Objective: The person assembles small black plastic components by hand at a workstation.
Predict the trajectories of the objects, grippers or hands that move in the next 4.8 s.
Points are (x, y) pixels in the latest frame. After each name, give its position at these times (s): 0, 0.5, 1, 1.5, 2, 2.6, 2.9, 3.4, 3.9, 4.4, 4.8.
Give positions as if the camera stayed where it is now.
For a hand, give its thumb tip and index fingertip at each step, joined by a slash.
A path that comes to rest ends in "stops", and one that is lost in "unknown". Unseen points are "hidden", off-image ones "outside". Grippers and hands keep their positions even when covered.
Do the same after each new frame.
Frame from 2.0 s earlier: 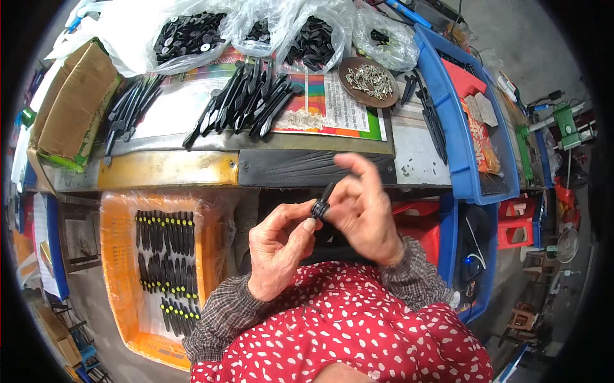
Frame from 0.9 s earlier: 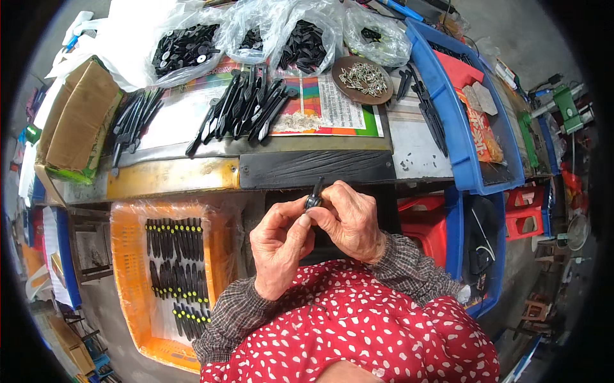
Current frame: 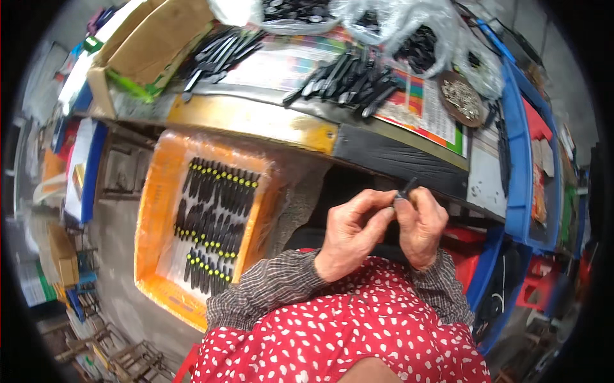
black plastic assembly with yellow dot: (403, 194) (404, 194) (398, 197) (396, 195) (253, 209) (187, 257) (188, 255) (188, 254) hidden hidden hidden
left hand: (389, 213)/(395, 198) (390, 212)/(395, 191) (387, 213)/(391, 192) (385, 213)/(388, 191) (249, 218)/(247, 208) (185, 260)/(183, 254) (185, 260)/(184, 252) (182, 261)/(184, 255) (185, 225)/(182, 214) (255, 102)/(257, 90) (297, 84)/(303, 71)
right hand: (395, 199)/(406, 202) (403, 195)/(405, 208) (395, 197)/(403, 205) (397, 196)/(399, 205) (408, 193)/(413, 196) (384, 199)/(390, 202) (384, 199)/(390, 201) (388, 200)/(396, 202) (412, 187)/(424, 189) (423, 182)/(435, 184) (419, 183)/(430, 182)

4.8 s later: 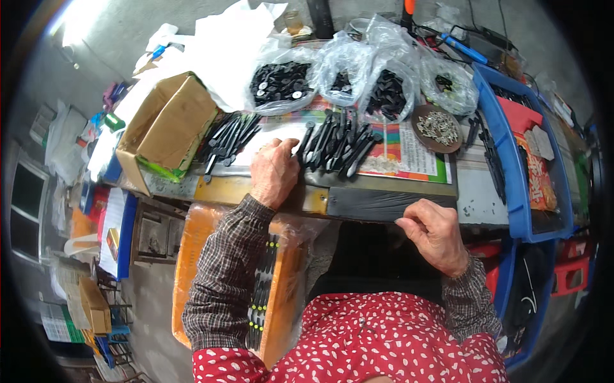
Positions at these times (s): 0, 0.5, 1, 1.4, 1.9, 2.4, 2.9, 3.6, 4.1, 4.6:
long black plastic arm with round end: (303, 143) (328, 128) (326, 123) (310, 106) (294, 84) (343, 74) (357, 75) (393, 83) (423, 204) (388, 215)
long black plastic arm with flat tip: hidden hidden (490, 163) (481, 168) (479, 165) (464, 167) (462, 169) (457, 165) (408, 193) (408, 211)
small black plastic insert: hidden hidden hidden hidden hidden hidden hidden hidden (398, 203) (397, 222)
left hand: (292, 157)/(295, 145) (291, 144)/(292, 138) (285, 147)/(286, 135) (277, 133)/(278, 124) (274, 108)/(274, 104) (328, 92)/(325, 84) (341, 91)/(336, 84) (356, 107)/(358, 103) (384, 216)/(396, 198) (392, 229)/(394, 219)
right hand: (401, 222)/(412, 218) (473, 170)/(478, 170) (491, 173)/(494, 175) (493, 176)/(493, 175) (487, 175)/(488, 173) (470, 175)/(474, 171) (467, 177)/(471, 171) (462, 176)/(466, 168) (410, 209)/(412, 197) (402, 223)/(403, 222)

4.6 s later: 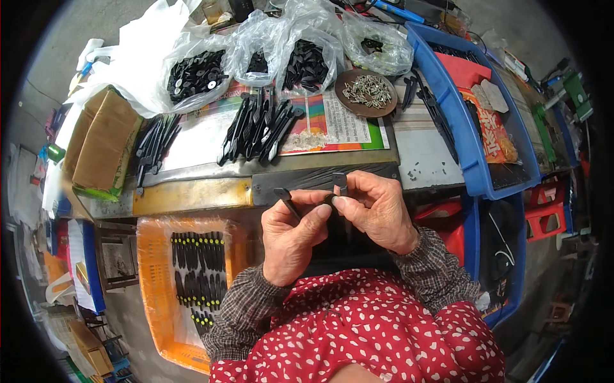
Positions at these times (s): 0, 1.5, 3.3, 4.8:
long black plastic arm with round end: (289, 204) (293, 203) (303, 201) (297, 204)
long black plastic arm with flat tip: (341, 187) (330, 213) (332, 216) (334, 221)
right hand: (335, 201)/(337, 199) (330, 223)/(331, 215) (331, 223)/(336, 218) (330, 228)/(339, 228)

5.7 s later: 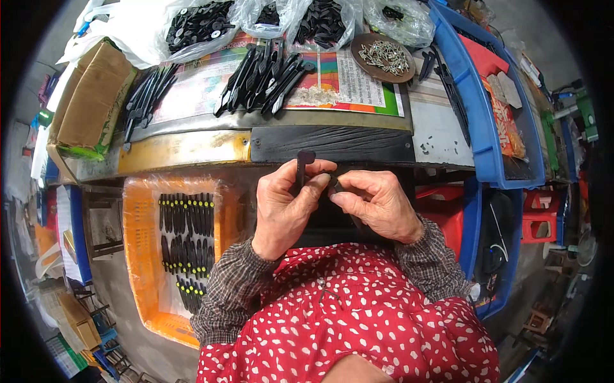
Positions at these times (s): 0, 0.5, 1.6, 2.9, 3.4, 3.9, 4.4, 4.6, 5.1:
long black plastic arm with round end: (302, 168) (301, 170) (290, 174) (320, 190) (321, 190) (321, 191) (325, 201) (325, 195) (311, 179)
long black plastic arm with flat tip: (342, 193) (339, 196) (336, 206) (332, 214) (328, 214) (327, 215) (327, 205) (326, 197) (312, 180)
small black plastic insert: (333, 180) (330, 183) (322, 187) hidden hidden hidden hidden hidden hidden
left hand: (324, 176)/(329, 167) (321, 179)/(328, 169) (311, 182)/(317, 170) (317, 205)/(321, 199) (319, 204)/(325, 195) (323, 205)/(326, 197) (326, 210)/(324, 207) (326, 206)/(323, 201) (312, 188)/(313, 187)
right hand: (336, 200)/(341, 197) (333, 202)/(334, 199) (330, 206)/(328, 207) (326, 207)/(316, 184) (328, 199)/(315, 181) (328, 194)/(314, 182) (328, 192)/(328, 191) (328, 192)/(330, 193) (313, 178)/(318, 172)

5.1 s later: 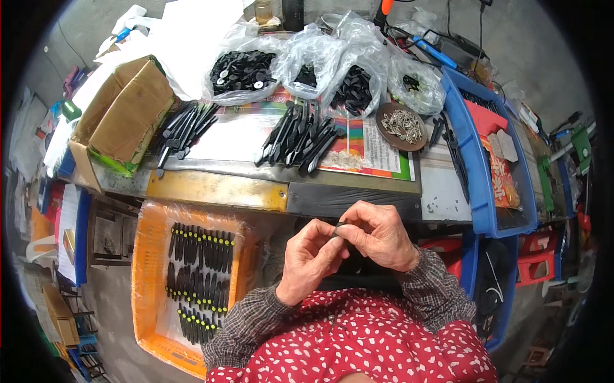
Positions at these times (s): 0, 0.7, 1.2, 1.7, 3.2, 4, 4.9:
long black plastic arm with round end: (338, 231) (293, 215) (283, 212) (297, 224) (357, 248) (358, 255) (360, 260)
long black plastic arm with flat tip: (339, 232) (294, 215) (284, 212) (298, 224) (361, 254) (360, 257) (362, 262)
black plastic disc with short stem: hidden hidden (275, 71) (312, 157) (365, 242) (364, 251) (364, 255)
left hand: (338, 239)/(338, 238) (293, 223)/(295, 219) (283, 220)/(285, 218) (295, 231)/(298, 228) (353, 257)/(354, 249) (355, 262)/(358, 261) (359, 260)/(362, 265)
right hand: (340, 230)/(344, 226) (277, 82)/(277, 74) (280, 72)/(277, 65) (328, 153)/(320, 142) (379, 237)/(372, 229) (370, 239)/(365, 240) (367, 243)/(365, 246)

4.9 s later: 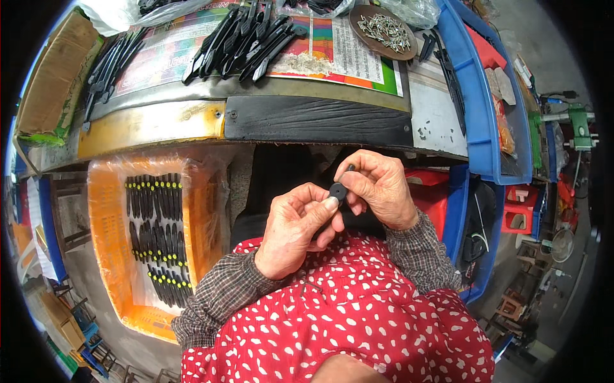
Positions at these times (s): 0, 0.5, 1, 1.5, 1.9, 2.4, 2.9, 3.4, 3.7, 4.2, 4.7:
long black plastic arm with round end: (333, 198) (337, 179) (320, 160) (319, 164) (323, 163) (328, 170) (323, 164) (331, 168) (330, 162) (330, 159) (343, 119)
long black plastic arm with flat tip: (336, 201) (341, 183) (324, 162) (322, 165) (332, 177) (337, 188) (326, 168) (334, 171) (333, 164) (333, 159) (345, 121)
black plastic disc with short stem: (338, 192) (342, 174) (324, 155) (323, 159) (327, 158) (331, 164) (326, 155) (337, 160) (337, 155) (345, 143) (347, 117)
small metal pin: hidden hidden hidden (397, 65) (371, 138) (337, 170) (328, 165) hidden hidden hidden hidden
left hand: (332, 199)/(336, 205) (335, 185)/(333, 186) (318, 166)/(317, 168) (317, 168)/(315, 171) (321, 168)/(320, 172) (328, 179)/(329, 177) (325, 175)/(321, 171) (334, 178)/(333, 176) unknown
right hand: (341, 176)/(339, 179) (375, 140)/(369, 132) (401, 68)/(406, 50) (405, 64)/(407, 58) (382, 133)/(382, 124) (343, 176)/(351, 164) (335, 167)/(345, 158) (337, 165)/(335, 163) (336, 161)/(334, 158) (344, 140)/(343, 141) (364, 94)/(362, 109)

